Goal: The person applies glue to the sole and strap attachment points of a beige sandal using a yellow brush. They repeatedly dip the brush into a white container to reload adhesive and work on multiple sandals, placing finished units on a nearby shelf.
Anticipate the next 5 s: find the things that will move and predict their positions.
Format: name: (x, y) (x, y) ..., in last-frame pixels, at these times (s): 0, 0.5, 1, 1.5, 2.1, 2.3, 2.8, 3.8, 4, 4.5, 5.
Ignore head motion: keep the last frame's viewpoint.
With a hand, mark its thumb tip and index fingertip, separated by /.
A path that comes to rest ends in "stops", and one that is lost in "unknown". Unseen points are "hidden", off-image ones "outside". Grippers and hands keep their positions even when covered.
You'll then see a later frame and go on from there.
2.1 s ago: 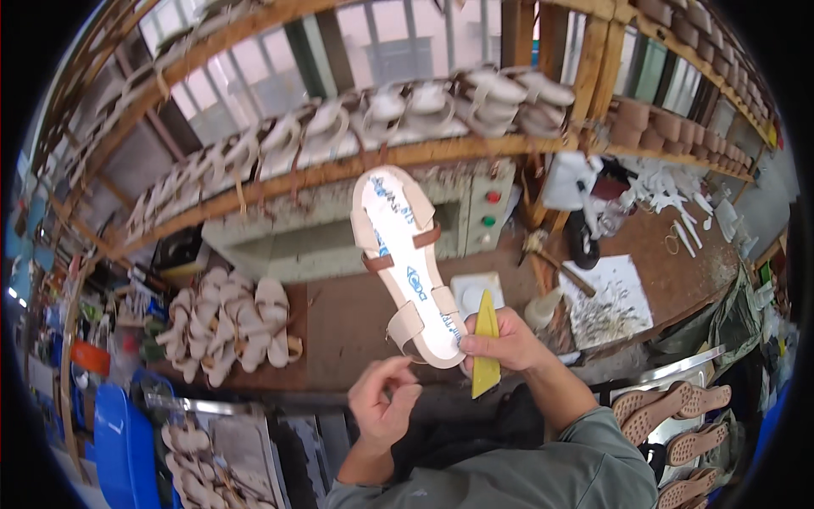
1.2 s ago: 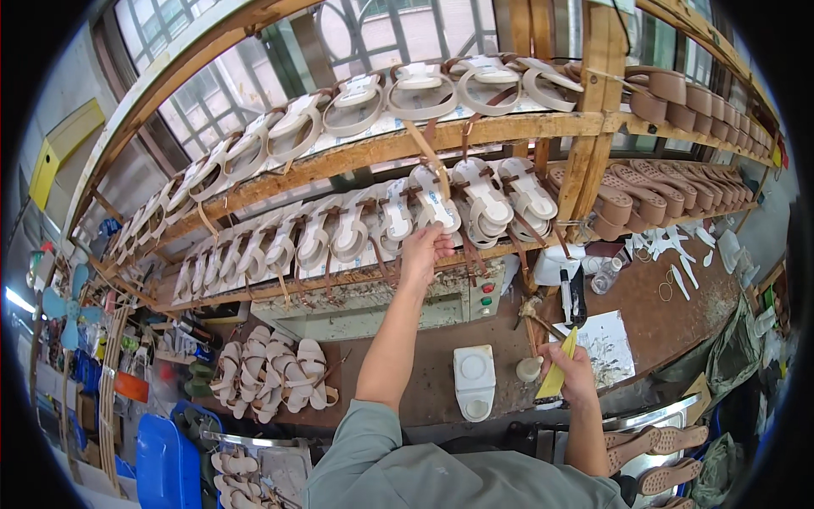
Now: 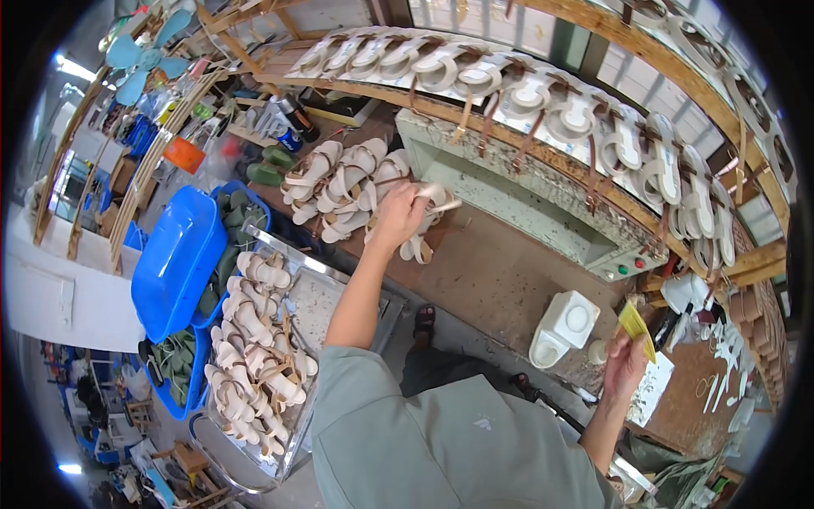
yellow glue brush: (636, 328) (540, 318) (513, 376) (524, 384) (531, 425) (523, 435) (520, 453) (554, 369) (556, 369) (534, 403) (518, 435)
beige sandal with black-numbered sole: (417, 207) (495, 372) (474, 426) (479, 427) (490, 419) (493, 421) (494, 425) (479, 368) (485, 368) (497, 392) (494, 409)
left hand: (425, 198)/(424, 197) (495, 335)/(503, 348) (476, 419)/(485, 418) (483, 410)/(501, 411) (491, 403)/(513, 399) (492, 406)/(518, 402) (490, 412)/(517, 405) (479, 343)/(493, 340) (487, 343)/(501, 345) (492, 369)/(516, 372) (484, 390)/(513, 398)
right hand: (646, 338)/(633, 325) (533, 323)/(541, 303) (505, 382)/(512, 366) (518, 389)/(524, 372) (527, 427)/(533, 419) (517, 438)/(526, 432) (516, 456)/(520, 449) (551, 366)/(552, 363) (552, 367)/(550, 364) (533, 403)/(535, 398) (515, 439)/(522, 431)

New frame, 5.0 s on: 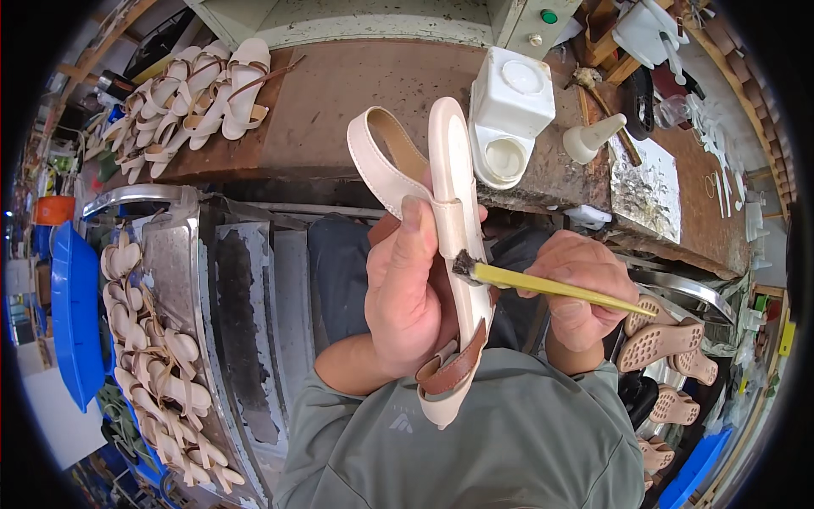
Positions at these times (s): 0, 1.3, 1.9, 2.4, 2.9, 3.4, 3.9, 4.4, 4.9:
yellow glue brush: (549, 288) (584, 357) (598, 321) (594, 225) (538, 235) (545, 246) (614, 241) (563, 395) (579, 325)
beige sandal with black-numbered sole: (457, 261) (484, 294) (483, 300) (474, 301) (361, 208) (382, 226) (342, 305) (339, 292) (335, 281)
left hand: (389, 201)/(479, 195) (441, 237)/(509, 235) (423, 248)/(486, 224) (398, 245)/(490, 217) (257, 189)/(304, 95) (452, 329)/(453, 301) (434, 340)/(445, 322) (446, 333)/(454, 301) (448, 324)/(450, 282)
right hand: (547, 302)/(553, 272) (581, 373)/(579, 347) (587, 331)/(599, 307) (591, 243)/(592, 214) (532, 213)/(508, 216) (526, 251)/(501, 249) (629, 234)/(593, 209) (536, 399)/(544, 377) (550, 341)/(568, 313)

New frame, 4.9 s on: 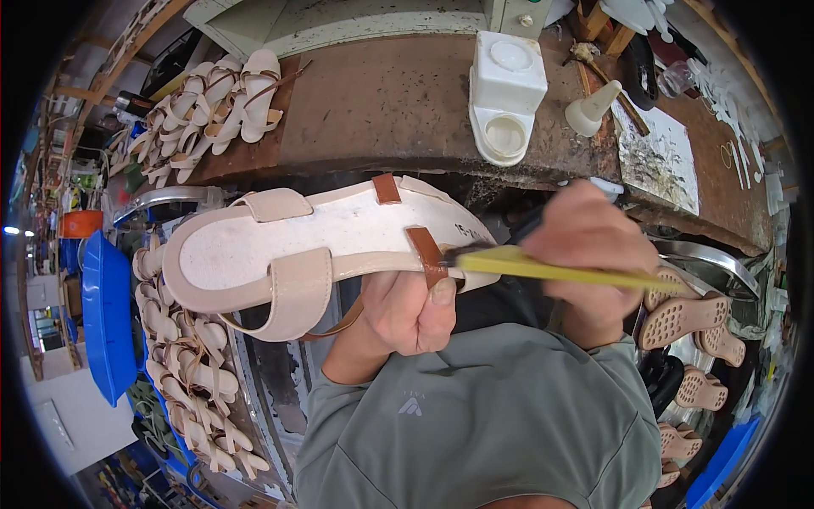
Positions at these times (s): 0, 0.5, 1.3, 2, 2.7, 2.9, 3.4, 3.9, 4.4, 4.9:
yellow glue brush: (560, 271) (563, 277) (544, 362) (547, 241) (508, 171) (497, 272) (509, 171) (564, 163) (533, 151) (540, 149)
beige sandal with black-numbered sole: (333, 244) (336, 242) (355, 212) (403, 210) (392, 204) (378, 190) (384, 248) (353, 219) (427, 198) (433, 196)
left hand: (439, 282)/(439, 243) (431, 294)/(432, 243) (404, 273)/(415, 243) (404, 278)/(434, 221) (380, 278)/(417, 236) (352, 260)/(386, 183) (301, 259)/(355, 236) (341, 263)/(331, 242) (432, 226)/(435, 203) (448, 228)/(453, 203)
right hand: (533, 290)/(545, 257) (570, 303)/(565, 269) (530, 387)/(543, 361) (537, 253)/(528, 230) (505, 181)/(488, 166) (479, 280)/(477, 251) (484, 136)/(472, 164) (574, 131)/(551, 152) (521, 152)/(519, 145) (534, 147)/(531, 148)

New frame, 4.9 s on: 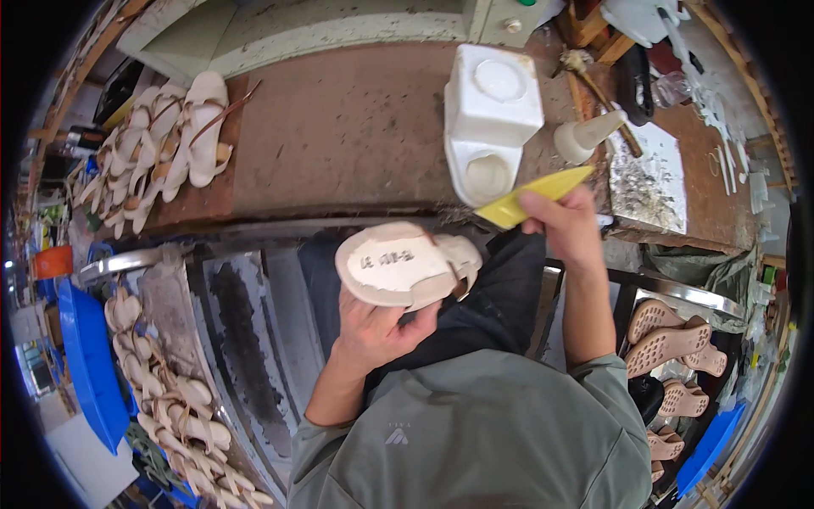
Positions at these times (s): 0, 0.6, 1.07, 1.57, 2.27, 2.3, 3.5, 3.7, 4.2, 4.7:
yellow glue brush: (532, 199) (519, 410) (527, 423) (569, 453) (513, 488) (516, 484) (504, 473) (515, 445) (507, 327) (480, 326)
beige sandal with black-numbered sole: (407, 265) (406, 336) (412, 362) (433, 359) (390, 366) (389, 368) (356, 391) (363, 391) (307, 360) (290, 273)
left hand: (426, 298)/(430, 277) (439, 364)/(447, 346) (426, 395)/(438, 382) (416, 390)/(412, 381) (422, 398)/(416, 379) (423, 394)/(419, 377) (368, 414)/(350, 409) (376, 413)/(356, 409) (288, 422)/(235, 398) (380, 389)/(349, 245)
right hand: (525, 197)/(520, 196) (505, 427)/(498, 428) (521, 448)/(525, 441) (570, 457)/(569, 446) (520, 466)/(516, 475) (518, 467)/(512, 481) (493, 491)/(492, 474) (513, 466)/(511, 462) (478, 331)/(451, 315) (450, 302)/(440, 314)

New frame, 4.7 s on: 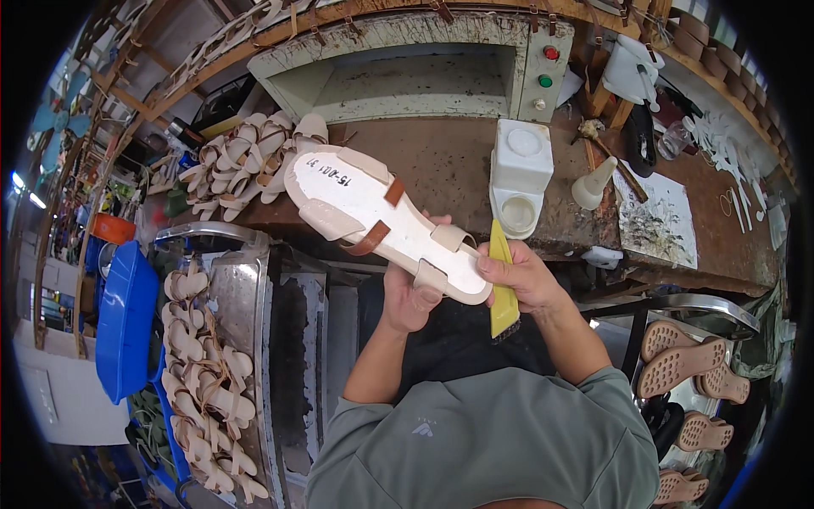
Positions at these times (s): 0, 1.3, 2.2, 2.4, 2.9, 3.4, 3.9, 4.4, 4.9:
yellow glue brush: (502, 282) (545, 232) (537, 287) (544, 303) (553, 321) (560, 319) (551, 313) (545, 290) (500, 366)
beige sandal with black-numbered sole: (388, 223) (447, 233) (462, 253) (465, 255) (467, 258) (469, 262) (459, 267) (448, 267) (428, 268)
left hand: (432, 295)/(424, 218) (440, 261)/(447, 273) (472, 319)/(468, 328) (475, 325)/(468, 334) (470, 319)/(469, 330) (466, 328)/(470, 339) (466, 345)/(465, 350) (468, 354)/(465, 354) (382, 345)/(410, 356)
right hand: (482, 259)/(476, 274) (541, 228)/(538, 227) (533, 300)/(537, 280) (539, 312)/(542, 294) (549, 333)/(552, 313) (560, 327)/(559, 313) (546, 324)/(550, 308) (541, 297)/(543, 277) (495, 374)/(494, 360)

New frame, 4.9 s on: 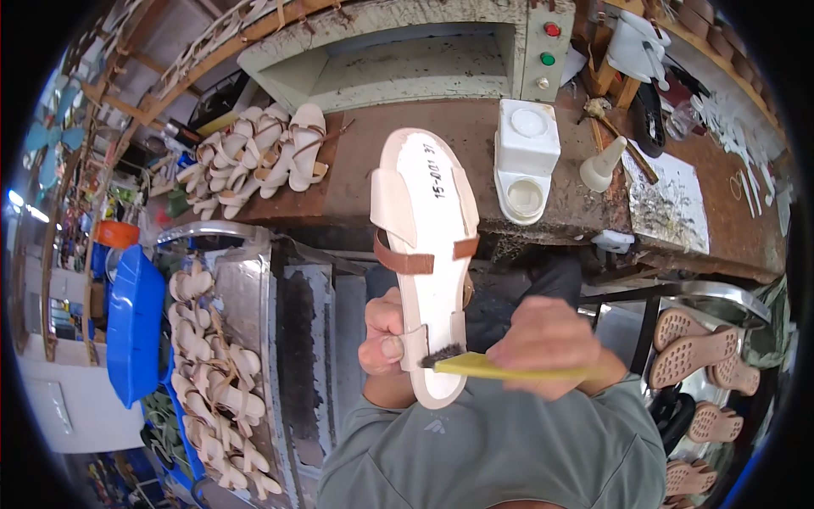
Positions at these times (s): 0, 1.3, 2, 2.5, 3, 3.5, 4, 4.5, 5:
yellow glue brush: (506, 368) (521, 196) (652, 145) (632, 133) (589, 92) (575, 85) (604, 73) (439, 143) (483, 227)
beige sandal with black-numbered sole: (427, 265) (449, 85) outside outside outside outside outside hidden hidden
beige sandal with brown strap, blue print: (305, 146) (305, 146) (305, 146) (305, 146) (305, 146) (305, 146) (319, 109) (447, 230) (499, 340)
beige sandal with tan strap: (276, 169) (276, 169) (276, 169) (276, 169) (282, 167) (308, 157) (306, 166) stops
left hand: (382, 347)/(412, 357) (447, 188)/(460, 184) outside outside (295, 177)/(279, 165) (348, 176)/(343, 171) (349, 119)/(343, 111) (450, 224)/(452, 215) (469, 300)/(507, 299)
right hand: (502, 375)/(499, 362) (491, 179)/(495, 200) (638, 111)/(626, 126) (625, 96)/(609, 109) (593, 81)/(582, 87) (588, 76)/(574, 87) (620, 67)/(596, 69) (435, 157)/(428, 122) (477, 241)/(474, 210)

